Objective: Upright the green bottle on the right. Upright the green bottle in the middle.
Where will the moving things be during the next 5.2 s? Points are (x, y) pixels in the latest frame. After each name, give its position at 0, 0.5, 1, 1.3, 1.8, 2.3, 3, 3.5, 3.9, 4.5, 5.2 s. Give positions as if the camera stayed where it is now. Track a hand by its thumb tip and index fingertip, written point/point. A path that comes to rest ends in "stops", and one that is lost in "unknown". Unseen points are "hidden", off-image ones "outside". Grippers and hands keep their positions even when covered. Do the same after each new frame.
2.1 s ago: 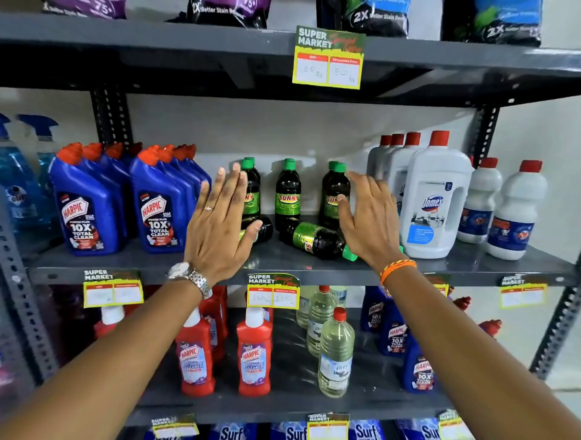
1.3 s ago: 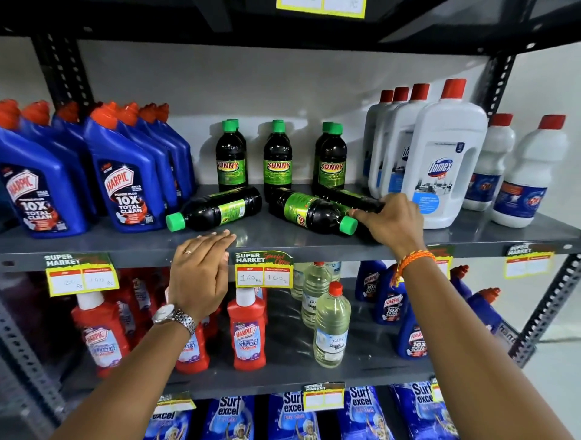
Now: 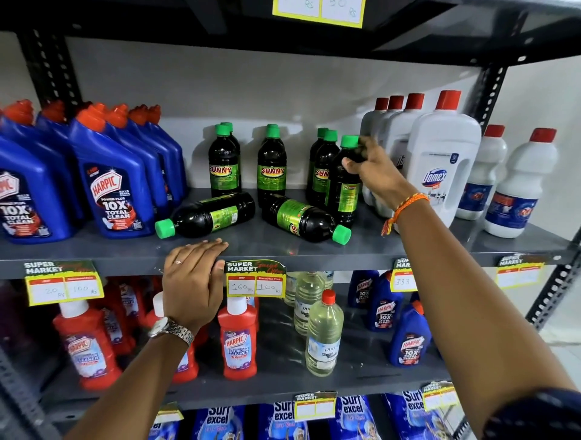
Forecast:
dark Sunny bottle with green cap and label: (303, 220) (303, 220) (303, 220) (303, 220) (301, 218) (304, 215) (290, 188) (291, 187) (286, 185) stops
left hand: (217, 257)/(221, 244) (217, 259)/(220, 246) (217, 259)/(220, 245) (217, 258)/(221, 245) (219, 258)/(221, 245) (218, 259)/(221, 245) (218, 262)/(222, 245) (219, 261)/(222, 246) (218, 262)/(222, 246) (219, 261)/(222, 245) (175, 263)/(151, 242)
right hand: (346, 165)/(351, 146) (332, 159)/(337, 156) (332, 162)/(344, 155) (338, 161)/(343, 157) (325, 212)/(344, 211) (332, 214)/(339, 208) (287, 150)/(281, 132) (284, 230)/(295, 213) (270, 224)/(291, 203) (275, 225)/(297, 206) (243, 222)/(239, 177)

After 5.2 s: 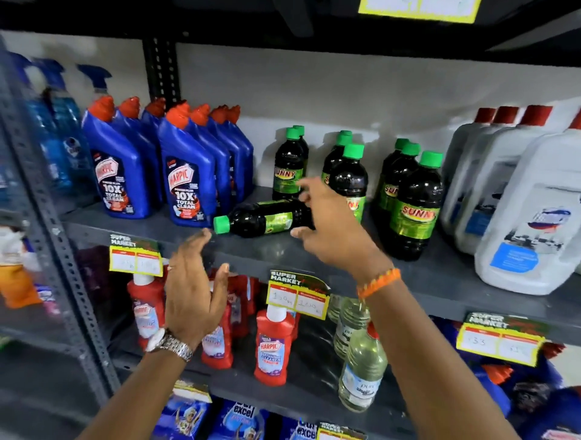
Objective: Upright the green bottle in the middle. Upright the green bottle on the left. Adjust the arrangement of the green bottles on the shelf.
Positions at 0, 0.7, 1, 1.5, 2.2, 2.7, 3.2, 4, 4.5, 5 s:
dark Sunny bottle with green cap and label: (348, 189) (348, 189) (348, 189) (348, 189) (348, 189) (348, 189) (348, 189) (342, 198) stops
dark Sunny bottle with green cap and label: (266, 219) (261, 203) (271, 183) (273, 185) (279, 185) (277, 184) (277, 186) stops
left hand: (222, 261)/(206, 236) (212, 268)/(196, 258) (216, 269)/(202, 248) (217, 269)/(212, 241) (215, 270)/(211, 240) (215, 270)/(211, 241) (227, 251)/(223, 237) (278, 236)/(264, 205) (273, 236)/(265, 206) (258, 266)/(250, 236)
right hand: (294, 232)/(298, 185) (262, 229)/(267, 201) (255, 203)/(281, 191) (241, 205)/(290, 196) (253, 216)/(290, 198) (250, 221)/(278, 200) (286, 230)/(317, 214) (317, 239)/(349, 214) (319, 239)/(349, 214) (380, 246)/(436, 233)

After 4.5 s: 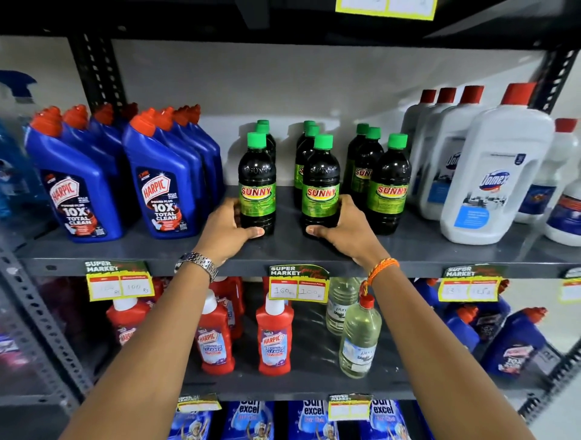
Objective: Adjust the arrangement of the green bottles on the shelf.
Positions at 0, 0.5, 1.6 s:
left hand: (262, 234)/(248, 206) (259, 265)/(243, 238) (255, 267)/(246, 248)
right hand: (308, 229)/(330, 201) (366, 226)/(411, 206) (382, 229)/(404, 207)

